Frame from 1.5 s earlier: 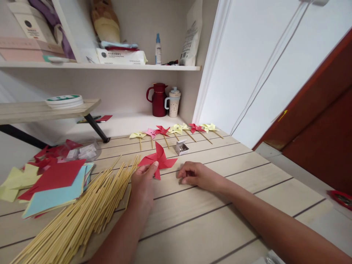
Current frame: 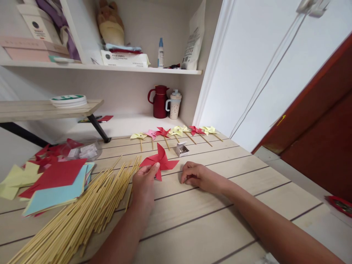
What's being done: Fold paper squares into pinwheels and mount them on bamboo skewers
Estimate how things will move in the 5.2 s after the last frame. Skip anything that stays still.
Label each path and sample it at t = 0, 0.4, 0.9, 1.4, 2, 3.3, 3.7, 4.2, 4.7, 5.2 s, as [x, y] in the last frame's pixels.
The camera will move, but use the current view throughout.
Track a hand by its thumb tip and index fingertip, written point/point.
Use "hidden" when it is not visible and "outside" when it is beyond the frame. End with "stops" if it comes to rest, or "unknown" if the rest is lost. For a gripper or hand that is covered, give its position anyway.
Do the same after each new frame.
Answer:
red paper pinwheel: [159, 161] [160, 161] [159, 161] [159, 161] [159, 161] [156, 162] [155, 162] [151, 160] [153, 160] [156, 160]
small metal thumbtack: hidden [190, 185] [192, 185] [190, 187] hidden hidden hidden [173, 179] stops
left hand: [159, 163]/[157, 166] [160, 163]/[158, 165] [160, 163]/[158, 165] [161, 164]/[158, 165] [160, 163]/[158, 165] [157, 164]/[158, 168] [155, 164]/[156, 167] [152, 162]/[151, 164] [155, 162]/[153, 166] [157, 162]/[157, 165]
right hand: [190, 182]/[182, 186] [193, 188]/[187, 185] [199, 187]/[193, 187] [194, 189]/[191, 187] [188, 185]/[183, 183] [164, 166]/[166, 168] [166, 163]/[167, 165] [176, 180]/[173, 179] [169, 161]/[169, 162] [166, 166]/[166, 167]

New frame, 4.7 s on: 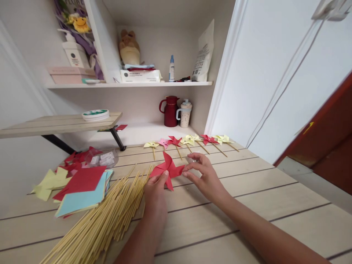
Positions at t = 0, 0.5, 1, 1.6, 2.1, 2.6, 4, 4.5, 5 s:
red paper pinwheel: [168, 169] [170, 170] [173, 170] [173, 172] [177, 171] [181, 174] [184, 177] [180, 175] [182, 175]
left hand: [169, 172]/[168, 176] [171, 172]/[171, 174] [175, 173]/[176, 175] [173, 173]/[174, 175] [176, 173]/[176, 175] [179, 175]/[179, 177] [182, 177]/[181, 179] stops
right hand: [184, 172]/[183, 173] [180, 177]/[180, 178] [182, 173]/[182, 179] [185, 169]/[183, 170] [197, 155]/[191, 154] [195, 167]/[191, 157] [193, 175]/[192, 176] [189, 172]/[187, 177] [189, 172]/[189, 176]

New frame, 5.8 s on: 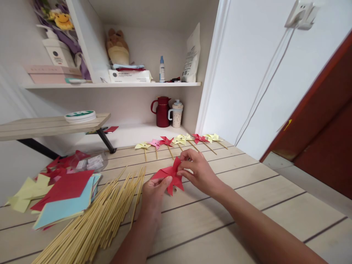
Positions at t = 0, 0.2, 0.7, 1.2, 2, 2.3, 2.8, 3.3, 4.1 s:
left hand: [173, 177]/[172, 178] [173, 177]/[172, 177] [174, 177]/[174, 178] [174, 177]/[173, 178] [175, 177]/[173, 177] [167, 172]/[167, 175] [167, 172]/[168, 175] [169, 174]/[169, 176] [170, 174]/[168, 175]
right hand: [178, 171]/[180, 175] [177, 173]/[179, 176] [177, 174]/[179, 177] [177, 174]/[179, 176] [178, 173]/[181, 176] [181, 161]/[179, 157] [173, 179]/[169, 163] [174, 173]/[170, 172] [173, 173]/[172, 175]

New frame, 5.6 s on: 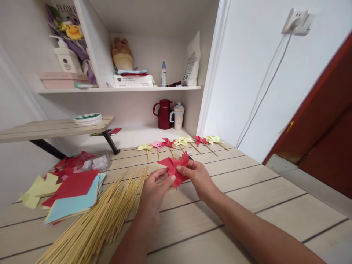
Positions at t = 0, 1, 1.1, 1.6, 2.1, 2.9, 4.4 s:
red paper pinwheel: [175, 168] [155, 167] [156, 167] [162, 168] [165, 167] [165, 166] [171, 167]
left hand: [174, 175]/[168, 169] [154, 165]/[152, 170] [155, 165]/[153, 171] [162, 168]/[159, 172] [165, 168]/[164, 172] [164, 168]/[164, 170] [168, 166]/[172, 170]
right hand: [176, 167]/[175, 167] [172, 179]/[170, 171] [169, 182]/[167, 173] [170, 174]/[172, 178] [172, 172]/[176, 178] [171, 173]/[175, 178] [173, 170]/[173, 172]

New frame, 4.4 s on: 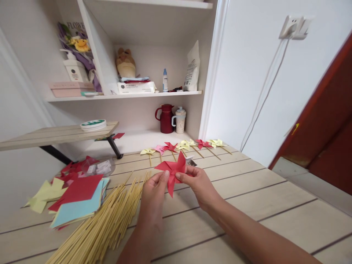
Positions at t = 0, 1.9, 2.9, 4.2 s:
red paper pinwheel: [173, 171] [179, 187] [169, 176] [175, 176]
left hand: [171, 170]/[174, 174] [179, 191]/[179, 188] [166, 178]/[166, 178] [172, 179]/[168, 173]
right hand: [175, 174]/[176, 177] [183, 188]/[184, 191] [187, 162]/[185, 153] [176, 179]/[177, 181]

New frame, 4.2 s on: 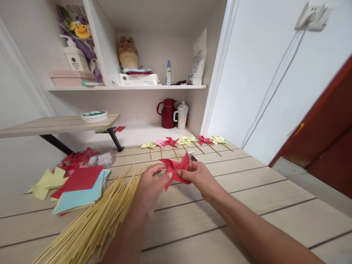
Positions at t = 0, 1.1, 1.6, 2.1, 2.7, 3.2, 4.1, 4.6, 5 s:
red paper pinwheel: [176, 169] [176, 171] [177, 170] [171, 170] [157, 165] stops
left hand: [173, 173]/[168, 167] [176, 172]/[175, 177] [178, 175]/[175, 172] [171, 173]/[168, 173] [158, 169]/[154, 170] stops
right hand: [177, 172]/[177, 175] [176, 175]/[174, 176] [178, 174]/[176, 175] [178, 168]/[176, 167] [184, 176]/[184, 177] [181, 186]/[185, 187] [177, 189]/[178, 190] [180, 190]/[177, 187] [181, 192]/[179, 187]

